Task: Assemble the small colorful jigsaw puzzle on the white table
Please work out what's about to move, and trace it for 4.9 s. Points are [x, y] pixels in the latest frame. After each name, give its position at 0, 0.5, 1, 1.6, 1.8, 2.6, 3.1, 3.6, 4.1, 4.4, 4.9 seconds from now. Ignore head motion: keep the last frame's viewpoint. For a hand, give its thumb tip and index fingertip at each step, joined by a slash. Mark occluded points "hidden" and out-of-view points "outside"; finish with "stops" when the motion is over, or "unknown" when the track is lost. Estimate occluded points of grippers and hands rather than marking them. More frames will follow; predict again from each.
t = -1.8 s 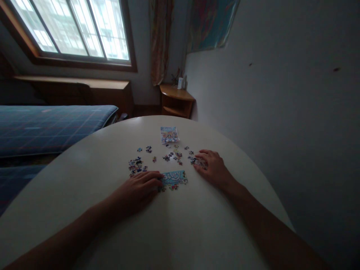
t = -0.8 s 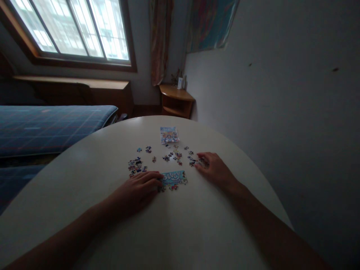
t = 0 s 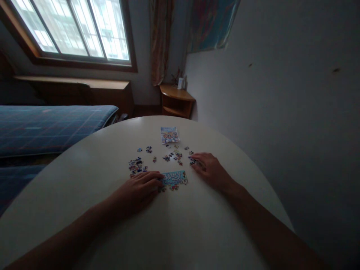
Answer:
left hand: [155, 190]/[162, 188] [156, 190]/[162, 188] [156, 190]/[162, 188] [155, 190]/[162, 188] [155, 190]/[162, 188] [154, 190]/[162, 188] [149, 178]/[157, 175] [141, 173]/[149, 168] [137, 169]/[140, 167] [143, 174]/[149, 171] [141, 175]/[145, 171]
right hand: [193, 165]/[190, 158] [182, 167]/[180, 154] [185, 153]/[182, 151] [183, 158]/[181, 156] [183, 156]/[179, 153] [175, 169]/[169, 165] [172, 166]/[171, 163] [175, 165]/[173, 163] [179, 164]/[175, 162] stops

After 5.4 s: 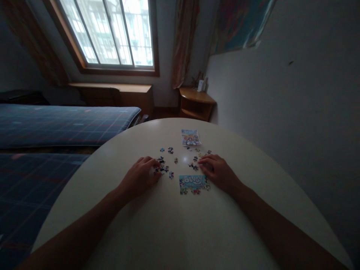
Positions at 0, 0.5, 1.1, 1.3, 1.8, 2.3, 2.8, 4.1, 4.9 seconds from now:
left hand: [158, 172]/[159, 168] [151, 166]/[153, 166] [153, 166]/[157, 166] [151, 168]/[154, 168] [153, 182]/[155, 181] [156, 182]/[159, 176] [152, 172]/[153, 171] [157, 171]/[158, 173] [163, 175]/[165, 174]

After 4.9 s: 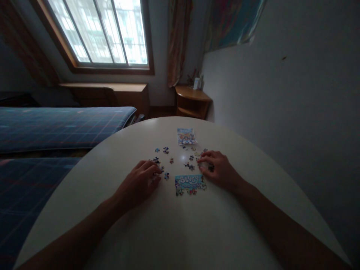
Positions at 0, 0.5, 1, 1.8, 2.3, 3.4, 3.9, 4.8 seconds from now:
red and green puzzle piece: hidden hidden [181, 192] [179, 199] [180, 199] [182, 205] stops
left hand: [158, 176]/[160, 175] [167, 196]/[177, 188] [168, 199]/[179, 192] stops
right hand: [201, 167]/[198, 163] [201, 169]/[199, 165] [186, 192]/[185, 192] [183, 202]/[181, 202] [184, 202]/[182, 199] [206, 163]/[204, 158] stops

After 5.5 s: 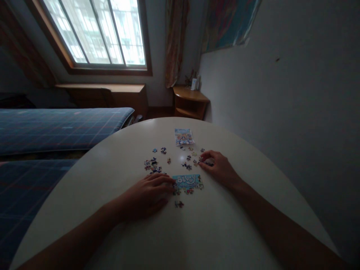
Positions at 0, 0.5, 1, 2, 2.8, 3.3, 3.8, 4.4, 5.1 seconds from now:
orange patterned puzzle piece: [219, 174] [219, 174] [219, 174] [219, 174] [219, 174] [219, 174] [212, 184] [191, 196] [188, 196]
right hand: [201, 163]/[201, 157] [205, 157]/[203, 155] [206, 157]/[203, 153] [206, 158]/[203, 153] [224, 161]/[223, 162] [218, 175]/[219, 174] [212, 184]/[211, 182] [193, 199]/[192, 197] [191, 196]/[192, 196]

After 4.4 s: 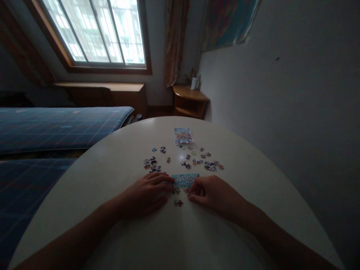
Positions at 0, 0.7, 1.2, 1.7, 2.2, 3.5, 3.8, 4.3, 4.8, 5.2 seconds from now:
navy and white puzzle piece: [208, 167] [208, 167] [208, 167] [208, 167] [208, 167] [208, 167] [208, 167] [206, 171] [206, 178] [196, 195]
right hand: [192, 198]/[191, 196] [190, 195]/[191, 195] [192, 194]/[192, 193] [192, 194]/[190, 194] [192, 194]/[190, 195] [195, 169]/[190, 161] [208, 171]/[204, 168] [207, 174]/[204, 172] [208, 178]/[207, 177] [197, 192]/[196, 194]

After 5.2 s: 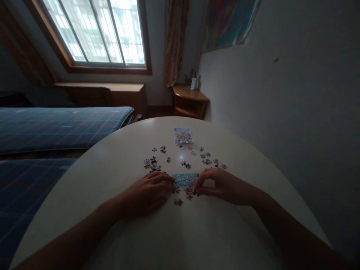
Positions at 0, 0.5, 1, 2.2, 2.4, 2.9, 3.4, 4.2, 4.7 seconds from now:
navy and white puzzle piece: [196, 194] [194, 199] [194, 199] [191, 199] stops
right hand: [197, 191]/[196, 193] [194, 195]/[192, 198] [195, 196]/[192, 197] [194, 198]/[193, 197] [194, 205]/[192, 199] [194, 207]/[191, 201] [197, 200]/[197, 201] [193, 199]/[193, 197] [196, 172]/[191, 164]

